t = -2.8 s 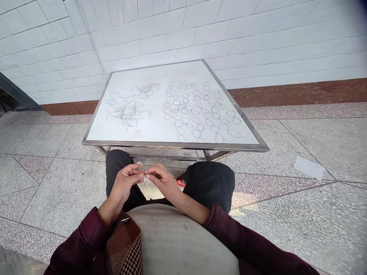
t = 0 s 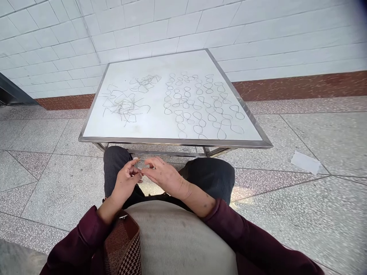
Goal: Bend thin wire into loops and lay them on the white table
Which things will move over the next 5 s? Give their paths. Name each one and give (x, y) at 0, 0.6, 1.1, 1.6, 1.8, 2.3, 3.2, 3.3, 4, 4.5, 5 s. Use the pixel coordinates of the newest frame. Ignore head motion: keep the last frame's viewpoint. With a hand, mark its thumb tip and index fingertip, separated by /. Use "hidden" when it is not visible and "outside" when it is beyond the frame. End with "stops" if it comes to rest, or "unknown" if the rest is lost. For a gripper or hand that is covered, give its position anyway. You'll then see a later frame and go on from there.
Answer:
thin piece of wire: (140, 170) (143, 174) (144, 174) (149, 141) (152, 128) (156, 117) (162, 110) (163, 110) (163, 113) (164, 115) (167, 115)
left hand: (144, 173)/(140, 161) (144, 175)/(141, 159) (145, 172)/(142, 161) (148, 143)/(146, 129) (147, 132)/(151, 119) (152, 121)/(153, 113) (160, 111)/(156, 106) (161, 111)/(155, 105) (165, 115)/(156, 109) (166, 115)/(162, 113) (167, 116)/(163, 114)
right hand: (147, 172)/(143, 176) (143, 175)/(144, 173) (144, 175)/(146, 173) (152, 138)/(152, 142) (153, 124)/(154, 131) (157, 112)/(158, 120) (165, 105)/(165, 113) (166, 104)/(164, 112) (166, 109)/(164, 113) (166, 112)/(165, 116) (172, 114)/(166, 111)

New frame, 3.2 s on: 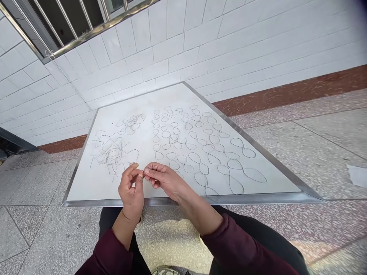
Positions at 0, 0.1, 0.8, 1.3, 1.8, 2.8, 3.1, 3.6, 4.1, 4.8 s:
thin piece of wire: (143, 172) (143, 173) (142, 182) (145, 182) (148, 182) (149, 188) (148, 187) (146, 189) (140, 188) (135, 181)
left hand: (140, 173)/(136, 165) (140, 175)/(134, 165) (143, 185)/(135, 172) (145, 185)/(143, 175) (147, 186)/(144, 177) (147, 188)/(139, 178) (148, 189)/(141, 180) (148, 192)/(139, 179) (140, 192)/(133, 181) (136, 188)/(127, 178)
right hand: (143, 169)/(147, 175) (143, 169)/(145, 175) (143, 178)/(143, 181) (145, 179)/(146, 183) (152, 181)/(146, 176) (150, 185)/(152, 185) (147, 184)/(149, 183) (145, 185)/(148, 184) (141, 187)/(142, 195) (141, 197)/(134, 188)

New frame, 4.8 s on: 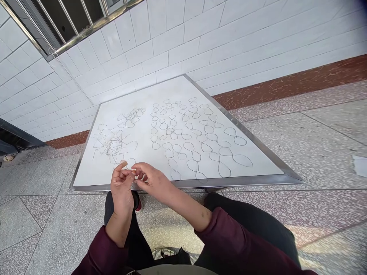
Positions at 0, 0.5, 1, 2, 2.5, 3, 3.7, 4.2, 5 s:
thin piece of wire: (132, 166) (135, 167) (133, 167) (134, 168) (132, 169) (135, 179) (141, 175) (139, 175) (139, 178)
left hand: (133, 170)/(126, 163) (138, 172)/(129, 164) (133, 169)/(126, 164) (134, 171)/(128, 165) (131, 171)/(126, 165) (140, 184)/(125, 162) (143, 184)/(136, 168) (137, 180)/(135, 170) (139, 182)/(140, 175)
right hand: (138, 179)/(132, 171) (142, 175)/(136, 176) (138, 175)/(139, 171) (138, 173)/(137, 176) (137, 176)/(133, 178) (139, 177)/(137, 184) (145, 170)/(141, 175) (145, 171)/(139, 175) (145, 176)/(142, 182)

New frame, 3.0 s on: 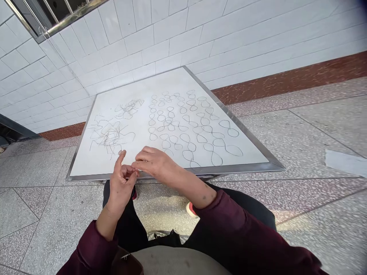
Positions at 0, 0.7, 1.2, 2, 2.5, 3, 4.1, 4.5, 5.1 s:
left hand: (139, 172)/(124, 151) (141, 172)/(135, 157) (136, 168)/(133, 158) (137, 169)/(138, 163) (141, 171)/(136, 159) (141, 170)/(133, 157) (132, 165)/(124, 154) (132, 166)/(124, 154) (134, 166)/(128, 155)
right hand: (138, 165)/(135, 172) (143, 158)/(139, 163) (143, 159)/(138, 163) (143, 164)/(140, 169) (141, 164)/(141, 170) (141, 161)/(139, 165) (139, 168)/(135, 170) stops

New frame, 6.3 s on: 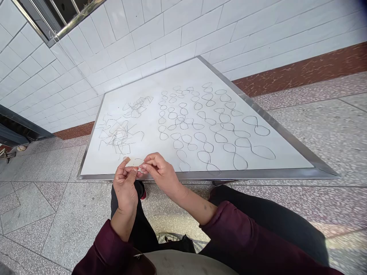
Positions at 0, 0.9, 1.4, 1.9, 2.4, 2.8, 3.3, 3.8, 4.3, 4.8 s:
left hand: (136, 167)/(128, 158) (137, 166)/(134, 158) (138, 167)/(136, 160) (135, 168)/(135, 161) (136, 171)/(130, 164) (139, 171)/(133, 163) (143, 171)/(138, 161) (143, 171)/(137, 161) (147, 174)/(139, 162) (143, 172)/(135, 161)
right hand: (143, 165)/(145, 163) (146, 159)/(145, 160) (147, 159)/(145, 159) (148, 159)/(146, 159) (139, 172)/(138, 171) (143, 172)/(139, 169) (147, 171)/(142, 173) (148, 172)/(144, 174) stops

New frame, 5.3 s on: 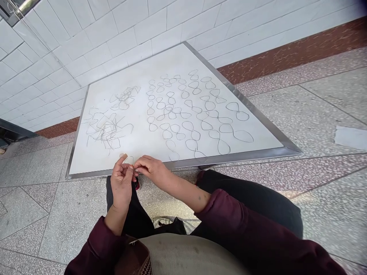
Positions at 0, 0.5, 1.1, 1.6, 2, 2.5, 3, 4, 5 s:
left hand: (132, 164)/(126, 155) (133, 165)/(126, 155) (134, 166)/(126, 155) (130, 164)/(127, 156) (129, 165)/(127, 160) (131, 165)/(131, 162) (135, 167)/(131, 159) (130, 166)/(125, 158) (134, 167)/(129, 158)

